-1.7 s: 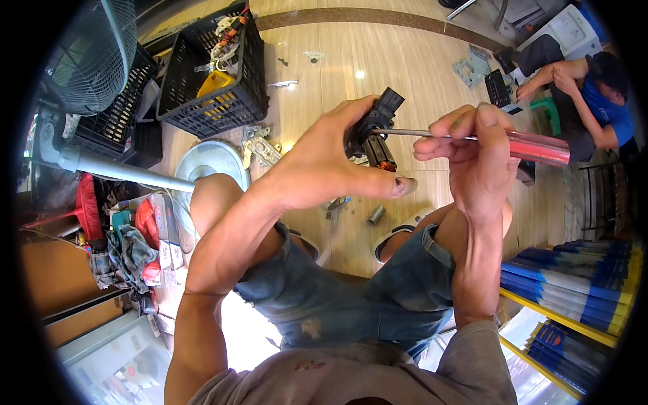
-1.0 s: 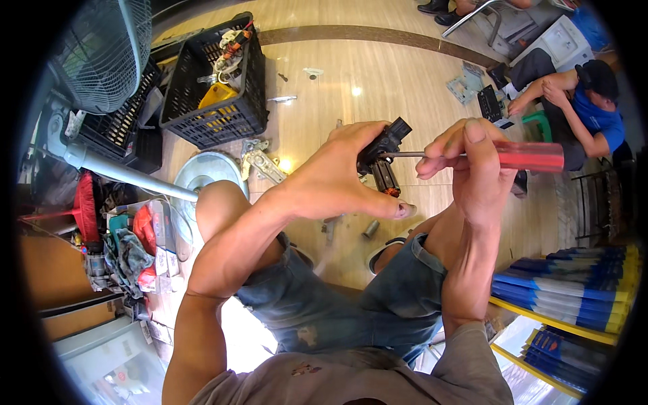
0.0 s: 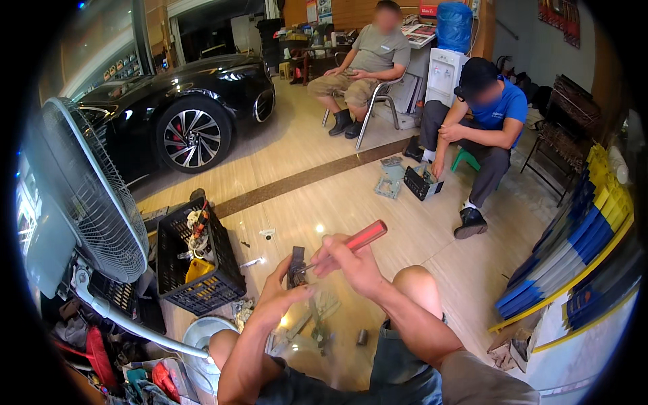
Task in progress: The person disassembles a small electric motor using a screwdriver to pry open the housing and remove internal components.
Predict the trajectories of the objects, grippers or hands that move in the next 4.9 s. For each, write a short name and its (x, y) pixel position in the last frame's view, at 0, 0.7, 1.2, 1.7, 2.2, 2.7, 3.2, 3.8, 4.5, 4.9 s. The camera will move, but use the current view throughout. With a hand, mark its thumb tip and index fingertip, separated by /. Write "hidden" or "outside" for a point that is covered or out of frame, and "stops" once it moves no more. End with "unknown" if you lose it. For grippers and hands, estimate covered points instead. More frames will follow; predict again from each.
small black electric motor assembly: (298, 271) (299, 254) (298, 252) (297, 262) (289, 267) (286, 261) (293, 258) (310, 288) (320, 296) (319, 298)
red-handled screwdriver: (342, 249) (302, 273) (300, 272) (370, 216) (331, 260) (311, 280) (327, 267) (334, 269) (336, 267) (335, 264)
left hand: (315, 288)/(297, 254) (287, 258)/(306, 257) (288, 253)/(311, 253) (276, 251)/(296, 247) (270, 253)/(286, 255) (258, 256)/(295, 251) (267, 259)/(298, 248) (290, 266)/(319, 275) (302, 279)/(333, 278) (298, 272)/(334, 271)
right hand: (329, 238)/(321, 255) (304, 280)/(295, 255) (303, 275)/(298, 252) (353, 220)/(357, 204) (314, 261)/(315, 239) (300, 285)/(293, 249) (319, 272)/(304, 246) (331, 285)/(313, 279) (337, 291)/(330, 278) (334, 291)/(323, 277)

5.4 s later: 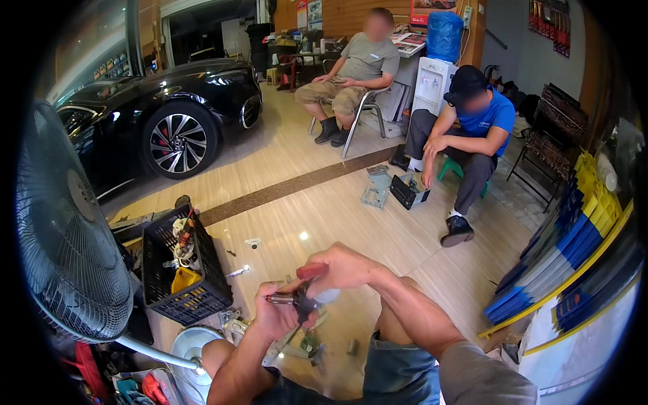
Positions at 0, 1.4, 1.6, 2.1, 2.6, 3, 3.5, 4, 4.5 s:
small black electric motor assembly: (302, 301) (298, 279) (303, 282) (317, 293) (318, 296) stops
red-handled screwdriver: (320, 268) (347, 238) (357, 238) (348, 250) (340, 251) (332, 257) (338, 251) stops
left hand: (271, 282)/(315, 273) (274, 262)/(303, 249) (283, 262)/(311, 256) (300, 265)/(330, 269) (301, 265)/(334, 278) (302, 266)/(334, 284) stops
right hand: (314, 293)/(307, 275) (342, 215)/(329, 225) (388, 190)/(344, 206) (401, 203)/(336, 221) (375, 203)/(328, 229) (363, 213)/(321, 240) (363, 204)/(329, 231) (365, 201)/(337, 227) (364, 208)/(333, 235)

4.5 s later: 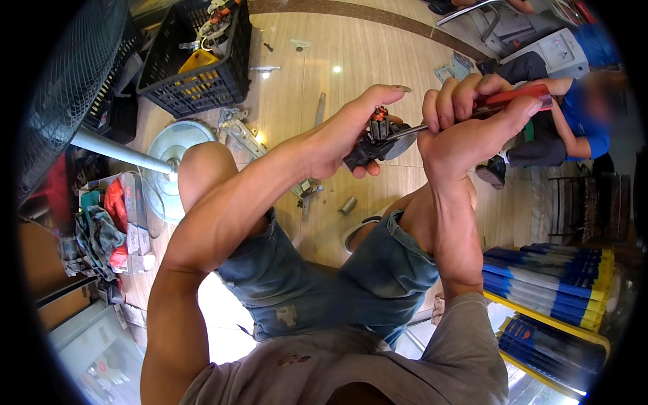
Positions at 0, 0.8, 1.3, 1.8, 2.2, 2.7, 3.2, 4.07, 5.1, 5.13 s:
small black electric motor assembly: (378, 141) (358, 140) (351, 142) (357, 138) (353, 133) (349, 129) (345, 125) (339, 112) (333, 112) (332, 112)
red-handled screwdriver: (472, 111) (453, 97) (437, 95) (429, 80) (427, 74) (419, 72) (411, 62) (404, 57) (382, 89) (382, 87)
left hand: (395, 88)/(404, 138) (367, 90)/(379, 131) (359, 88)/(373, 130) (359, 73)/(380, 129) (352, 69)/(380, 118) (351, 70)/(370, 116) (347, 64)/(368, 109) (338, 53)/(358, 99) (330, 49)/(359, 95) (330, 49)/(360, 95)
right hand: (543, 99)/(480, 86) (477, 75)/(432, 80) (452, 71)/(426, 78) (423, 66)/(415, 68) (414, 63)/(417, 60) (396, 70)/(417, 55) (386, 65)/(390, 75) (368, 86)/(373, 84) (358, 98)/(358, 91) (358, 98)/(357, 91)

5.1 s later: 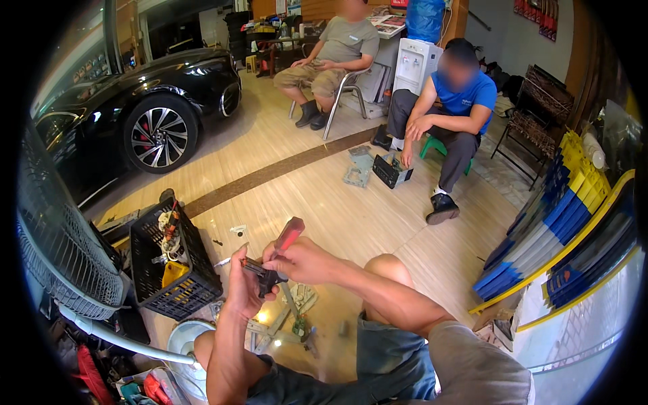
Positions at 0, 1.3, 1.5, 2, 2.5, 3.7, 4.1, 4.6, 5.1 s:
small black electric motor assembly: (265, 279) (268, 286) (271, 285) (274, 288) (275, 288) (282, 296) (271, 288) (278, 279) (275, 278)
red-handled screwdriver: (278, 249) (276, 247) (278, 246) (272, 246) (273, 238) (275, 235) (273, 229) (294, 216) (308, 217)
left hand: (239, 244)/(276, 258) (246, 253)/(280, 266) (252, 253)/(281, 268) (256, 255)/(284, 274) (257, 257)/(285, 276) (263, 264)/(291, 282) (246, 258)/(279, 274) (252, 247)/(291, 267) (255, 247)/(291, 260)
right hand: (269, 265)/(267, 261) (269, 269)/(269, 264) (272, 268)/(272, 265) (272, 271)/(273, 267) (272, 268)/(273, 264) (273, 268)/(277, 270) (266, 265)/(269, 265) (278, 253)/(281, 254) (284, 255)/(285, 253)

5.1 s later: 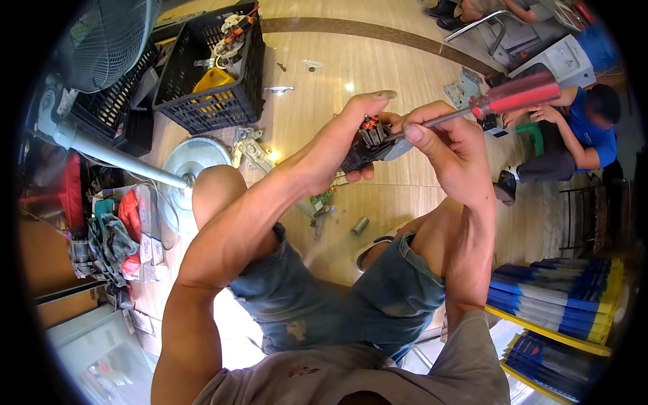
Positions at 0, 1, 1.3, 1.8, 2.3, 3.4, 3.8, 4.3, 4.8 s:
red-handled screwdriver: (470, 109) (470, 142) (466, 140) (461, 120) (473, 112) (462, 97) (455, 73) (438, 62) (436, 53)
left hand: (379, 92)/(400, 136) (376, 89)/(399, 129) (377, 88)/(396, 129) (382, 97)/(399, 136) (383, 92)/(402, 133) (373, 89)/(387, 140) (372, 84)/(385, 135) (380, 91)/(388, 137) (382, 82)/(392, 132)
right hand: (407, 127)/(405, 125) (395, 150)/(394, 138) (391, 146)/(390, 136) (395, 139)/(391, 131) (416, 124)/(411, 123) (401, 120)/(397, 122) (403, 101)/(390, 110) (396, 98)/(384, 111) (395, 90)/(386, 103)

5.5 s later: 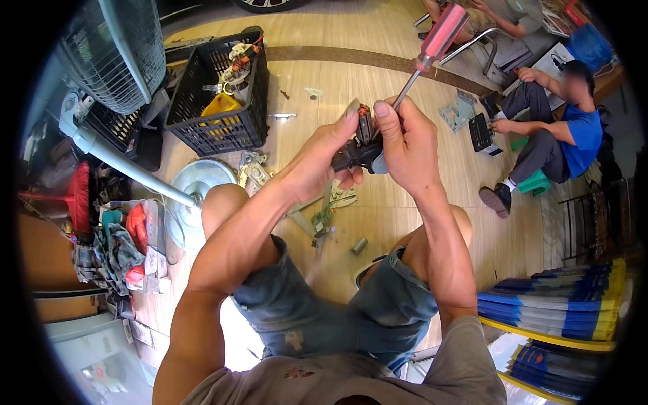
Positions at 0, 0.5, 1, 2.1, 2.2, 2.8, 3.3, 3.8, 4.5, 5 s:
small black electric motor assembly: (360, 148) (376, 123) (359, 133) (340, 144) (341, 143) (343, 140) (341, 143) (344, 138) (347, 142) (346, 136)
red-handled screwdriver: (417, 72) (460, 71) (449, 83) (450, 169) (447, 172) (435, 172) (433, 169) (438, 179) (436, 169) (436, 182)
left hand: (347, 107)/(375, 144) (359, 124)/(366, 113) (320, 88)/(359, 108) (312, 92)/(352, 115) (312, 94)/(352, 116) (329, 94)/(350, 118) (329, 98)/(347, 119) (317, 92)/(348, 111) (333, 95)/(351, 113) (328, 85)/(351, 108)
right hand: (378, 104)/(382, 116) (415, 87)/(405, 99) (394, 96)/(386, 112) (375, 144)/(372, 139) (373, 144)/(372, 140) (372, 141)/(371, 137) (367, 145)/(367, 137) (374, 143)/(375, 137) (372, 145)/(372, 137) (370, 148)/(370, 138)

